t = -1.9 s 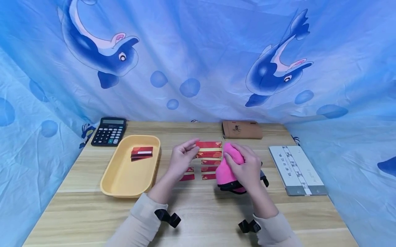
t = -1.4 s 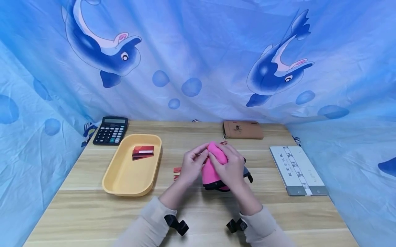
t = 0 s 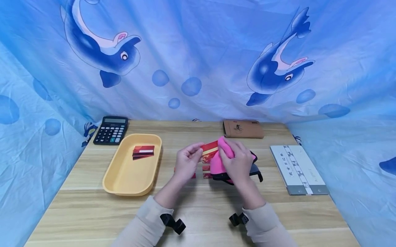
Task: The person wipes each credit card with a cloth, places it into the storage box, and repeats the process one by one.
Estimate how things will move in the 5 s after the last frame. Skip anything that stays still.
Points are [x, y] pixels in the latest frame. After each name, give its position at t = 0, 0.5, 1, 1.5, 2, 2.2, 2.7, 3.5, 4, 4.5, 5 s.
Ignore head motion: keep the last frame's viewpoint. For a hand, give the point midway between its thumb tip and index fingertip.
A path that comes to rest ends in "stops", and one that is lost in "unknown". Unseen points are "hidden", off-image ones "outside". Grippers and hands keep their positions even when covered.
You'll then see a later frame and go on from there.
pink cleaning cloth: [223, 161] [221, 160] [226, 160] [227, 161] [226, 160] [223, 161] [219, 160] [218, 157] [210, 162] [222, 160] [229, 162]
red credit card: [210, 151] [208, 150] [199, 151] [193, 147] [188, 144] [191, 144] [206, 149] [207, 147] [201, 147] [203, 146] [194, 142]
left hand: [201, 147] [197, 146] [188, 149] [193, 149] [180, 136] [182, 136] [198, 145] [200, 146] [200, 148] [192, 146] [180, 143]
right hand: [217, 143] [217, 143] [223, 142] [224, 143] [223, 144] [220, 145] [215, 142] [213, 140] [204, 145] [219, 142] [228, 144]

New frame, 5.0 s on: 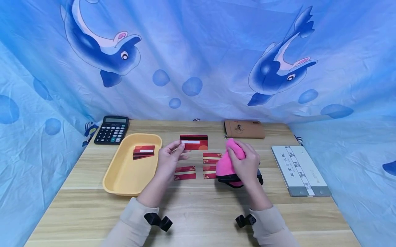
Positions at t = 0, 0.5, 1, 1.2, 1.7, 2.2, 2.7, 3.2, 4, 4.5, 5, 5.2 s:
pink cleaning cloth: [230, 163] [234, 166] [238, 168] [238, 169] [237, 169] [235, 168] [235, 169] [236, 169] [239, 170] stops
red credit card: [194, 143] [171, 135] [148, 140] [146, 144] [145, 147] [141, 151] [141, 150] [147, 155] stops
left hand: [181, 143] [154, 136] [132, 142] [130, 145] [129, 147] [128, 150] [131, 151] [137, 145] [192, 147] [201, 154] [205, 157] [205, 157]
right hand: [229, 144] [233, 146] [238, 148] [237, 150] [236, 150] [234, 150] [234, 150] [236, 150] [239, 152] stops

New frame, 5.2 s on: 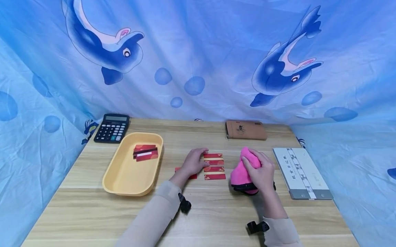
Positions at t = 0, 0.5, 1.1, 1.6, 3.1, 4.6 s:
pink cleaning cloth: [243, 172] [243, 173] [238, 170] [228, 163] [219, 162] [229, 161]
red credit card: [213, 159] [213, 159] [209, 147] [215, 149] [212, 148] [204, 144]
left hand: [206, 157] [206, 155] [201, 151] [208, 151] [207, 148] [197, 142]
right hand: [244, 154] [241, 156] [234, 154] [223, 144] [217, 143] [228, 143]

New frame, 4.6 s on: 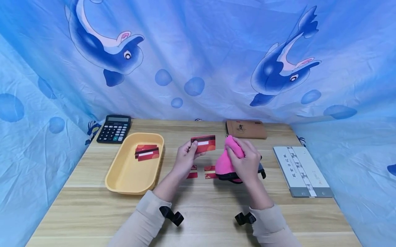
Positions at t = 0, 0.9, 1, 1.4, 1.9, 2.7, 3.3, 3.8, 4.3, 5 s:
pink cleaning cloth: [228, 160] [214, 163] [219, 161] [210, 166] [225, 162] [236, 166] [239, 167] stops
red credit card: [204, 143] [206, 149] [209, 149] [215, 143] [208, 151] [179, 140] [154, 136] [146, 148] [145, 149] [145, 151]
left hand: [197, 142] [204, 147] [203, 147] [204, 147] [198, 148] [165, 139] [138, 139] [130, 147] [131, 150] [142, 141]
right hand: [227, 142] [211, 144] [217, 141] [204, 148] [223, 144] [236, 147] [240, 147] stops

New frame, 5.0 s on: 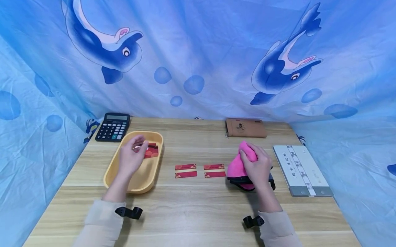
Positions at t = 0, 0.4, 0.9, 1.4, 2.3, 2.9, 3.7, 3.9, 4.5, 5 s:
pink cleaning cloth: [240, 167] [241, 167] [241, 167] [241, 167] [239, 167] [231, 164] [217, 163] [219, 162] [226, 160] [230, 161]
red credit card: [186, 171] [186, 171] [186, 171] [186, 171] [187, 169] [201, 150] [206, 153] [208, 153] [209, 152] [195, 154]
left hand: [141, 139] [168, 150] [181, 166] [180, 171] [178, 165] [190, 152] [199, 150] [200, 150] [195, 150] [191, 146]
right hand: [242, 147] [244, 147] [243, 148] [243, 148] [240, 149] [226, 146] [211, 145] [211, 145] [222, 142] [228, 142]

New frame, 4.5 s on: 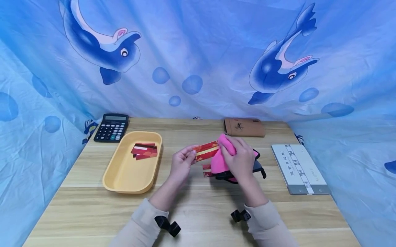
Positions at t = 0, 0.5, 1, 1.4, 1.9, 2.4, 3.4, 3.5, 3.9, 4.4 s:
pink cleaning cloth: [224, 159] [228, 160] [228, 160] [225, 160] [218, 162] [210, 163] [222, 160] [223, 160] [228, 161] [233, 162]
red credit card: [207, 151] [194, 152] [186, 153] [195, 153] [204, 150] [204, 148] [198, 148] [194, 145] [181, 139] [161, 135]
left hand: [193, 149] [190, 146] [184, 143] [185, 144] [197, 149] [198, 148] [186, 146] [182, 143] [172, 138] [148, 133]
right hand: [220, 141] [226, 141] [226, 142] [224, 142] [215, 144] [208, 144] [218, 140] [221, 140] [227, 142] [234, 142]

